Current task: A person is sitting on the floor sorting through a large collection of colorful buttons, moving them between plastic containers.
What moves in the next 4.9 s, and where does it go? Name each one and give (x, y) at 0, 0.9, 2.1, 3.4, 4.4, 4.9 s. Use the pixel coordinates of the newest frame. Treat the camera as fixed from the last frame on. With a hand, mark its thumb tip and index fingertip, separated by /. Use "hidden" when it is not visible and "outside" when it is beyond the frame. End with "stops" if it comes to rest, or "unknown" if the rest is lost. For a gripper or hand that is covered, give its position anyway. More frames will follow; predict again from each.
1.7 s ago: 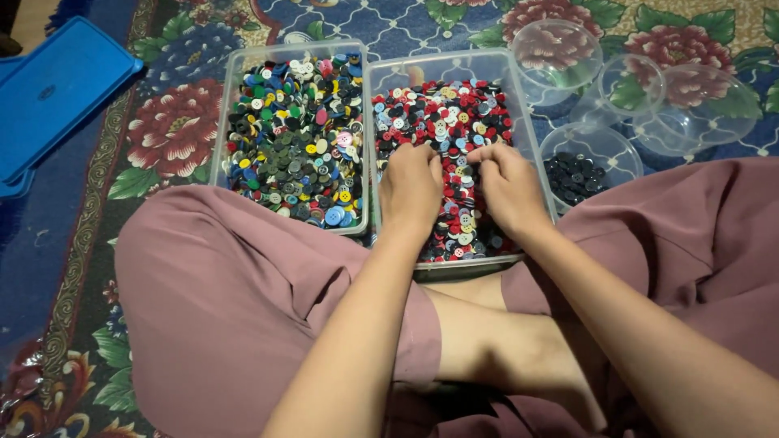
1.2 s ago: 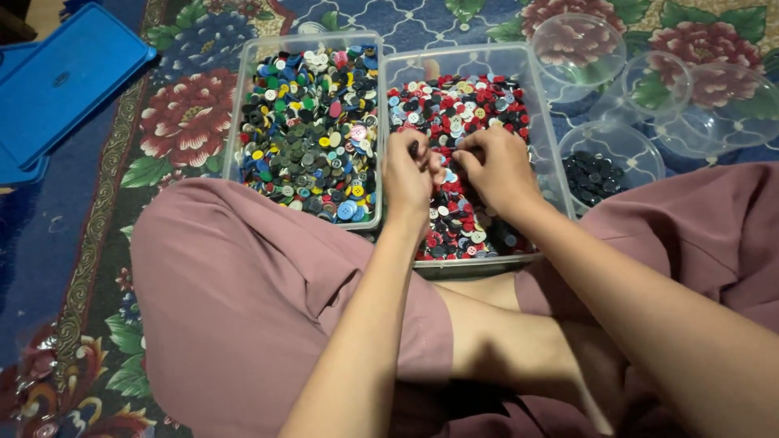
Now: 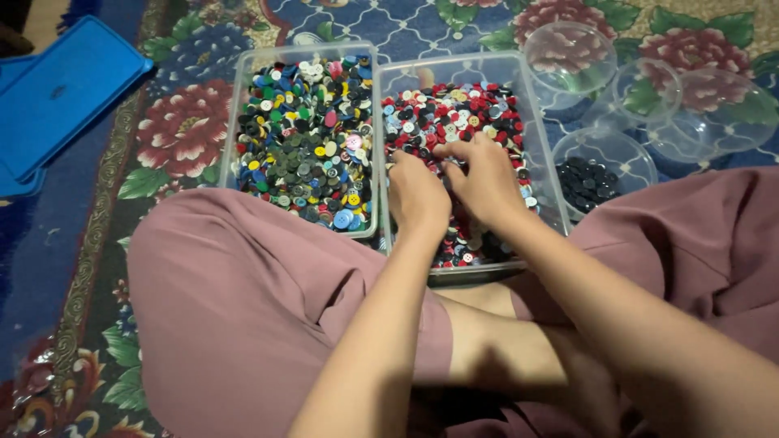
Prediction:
left hand: (420, 174)/(409, 164) (411, 146)/(426, 152) (470, 152)/(461, 155) (400, 144)/(406, 150) (481, 161)/(475, 162) (614, 109)/(637, 133)
right hand: (448, 169)/(437, 155) (459, 145)/(465, 153) (495, 136)/(490, 146) (514, 137)/(505, 158) (498, 147)/(489, 162) (644, 124)/(621, 130)

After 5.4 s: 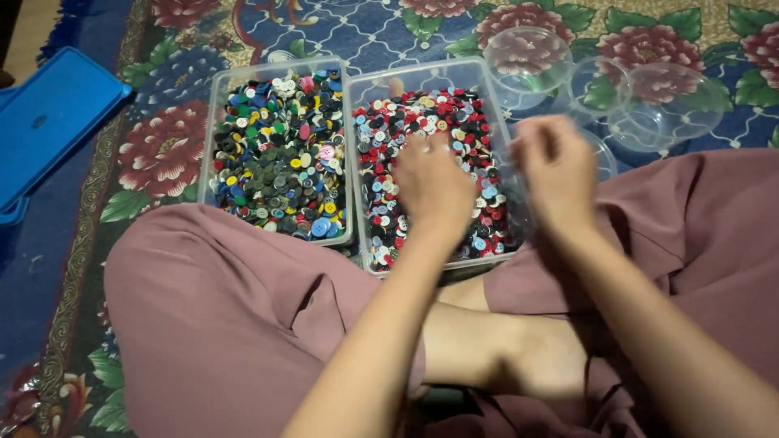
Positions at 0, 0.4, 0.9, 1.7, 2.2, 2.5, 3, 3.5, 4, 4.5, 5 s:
handful of black buttons: hidden hidden hidden hidden hidden hidden (413, 169) hidden hidden hidden (432, 136)
left hand: (446, 165)/(443, 146) (425, 178)/(400, 156) (387, 173)/(373, 124) (440, 187)/(444, 178) (447, 188)/(447, 185) (451, 195)/(448, 194) (429, 156)/(430, 165) (430, 161)/(430, 177) (432, 168)/(432, 165) (414, 136)/(420, 141) (441, 150)/(438, 129)
right hand: (525, 130)/(515, 133) (441, 172)/(448, 146) (477, 171)/(460, 145) (454, 193)/(458, 188) (487, 187)/(482, 186) (476, 197)/(479, 189) (467, 180)/(473, 179) (489, 160)/(471, 162) (459, 189)/(468, 185) (472, 165)/(469, 196) (457, 160)/(456, 180)

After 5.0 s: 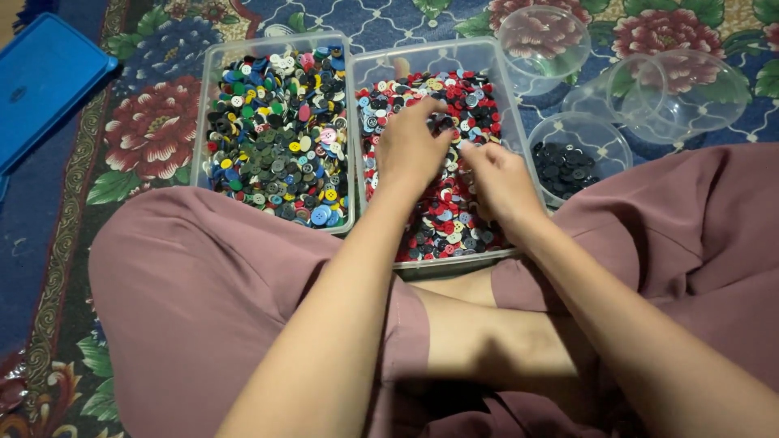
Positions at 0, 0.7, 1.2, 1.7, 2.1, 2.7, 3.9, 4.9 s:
left hand: (448, 136)/(445, 114) (444, 113)/(440, 128) (432, 144)/(444, 151) (432, 144)/(452, 168) (411, 133)/(426, 137) (429, 152)/(428, 152) (407, 136)/(407, 135) (406, 151)/(402, 148)
right hand: (465, 148)/(463, 169) (466, 159)/(468, 151) (460, 153)/(463, 143) (443, 170)/(462, 153) (470, 147)/(469, 134) (471, 137)/(472, 139) (492, 124)/(472, 169) (448, 162)/(447, 180)

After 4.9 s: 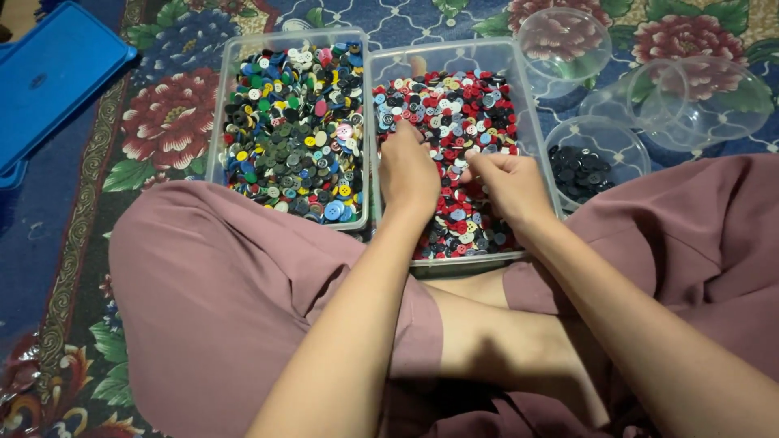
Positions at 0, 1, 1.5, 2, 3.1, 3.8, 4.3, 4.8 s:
left hand: (424, 145)/(420, 142) (402, 151)/(404, 145) (405, 126)/(404, 127) (309, 75)/(334, 81) (380, 121)/(379, 127) (400, 142)/(405, 139) (412, 156)/(419, 168) (412, 153)/(415, 161)
right hand: (466, 157)/(463, 175) (432, 153)/(425, 141) (448, 124)/(449, 129) (445, 94)/(445, 128) (406, 165)/(399, 150) (463, 122)/(467, 139) (462, 136)/(444, 146) (476, 138)/(461, 152)

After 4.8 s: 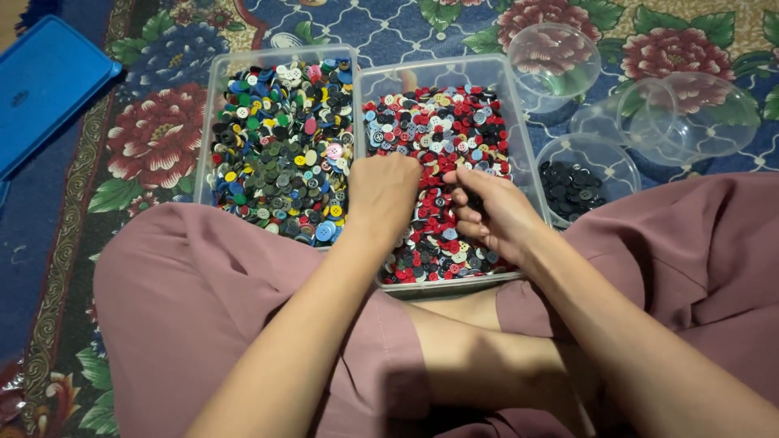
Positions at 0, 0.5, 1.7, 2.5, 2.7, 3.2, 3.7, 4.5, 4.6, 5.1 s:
handful of black buttons: (475, 202) (475, 199) hidden (501, 185) (498, 186) (492, 188) hidden hidden hidden hidden
left hand: (399, 174)/(403, 182) (420, 155)/(426, 165) (402, 186)/(405, 186) (371, 122)/(382, 134) (411, 135)/(416, 146) (400, 156)/(404, 163) (417, 142)/(413, 147) (383, 133)/(378, 150) (379, 125)/(383, 136) (439, 185)/(438, 171)
right hand: (463, 162)/(448, 175) (461, 149)/(437, 165) (462, 159)/(474, 192) (491, 153)/(492, 164) (508, 141)/(496, 169) (513, 145)/(467, 154) (470, 163)/(463, 187) (456, 179)/(467, 174) (450, 183)/(459, 169) (458, 183)/(461, 168)

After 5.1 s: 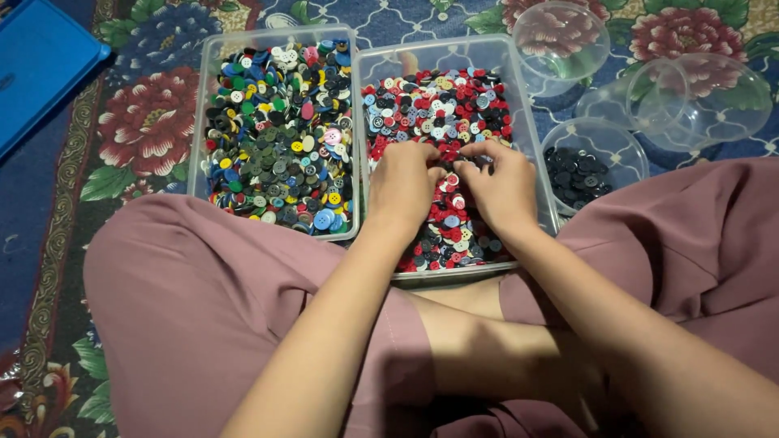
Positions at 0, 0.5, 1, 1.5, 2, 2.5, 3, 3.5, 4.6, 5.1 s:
left hand: (440, 174)/(440, 159) (436, 169)/(441, 167) (441, 172)/(445, 168) (390, 118)/(394, 144) (439, 167)/(440, 158) (436, 168)/(446, 161) (453, 152)/(452, 150) (413, 127)/(420, 138) (435, 183)/(441, 183) (436, 188)/(443, 190)
right hand: (461, 172)/(463, 156) (466, 153)/(467, 147) (498, 140)/(486, 165) (474, 151)/(465, 168) (453, 171)/(451, 166) (452, 170)/(450, 164) (468, 148)/(479, 157) (505, 135)/(505, 151) (474, 189)/(461, 176) (478, 186)/(476, 169)

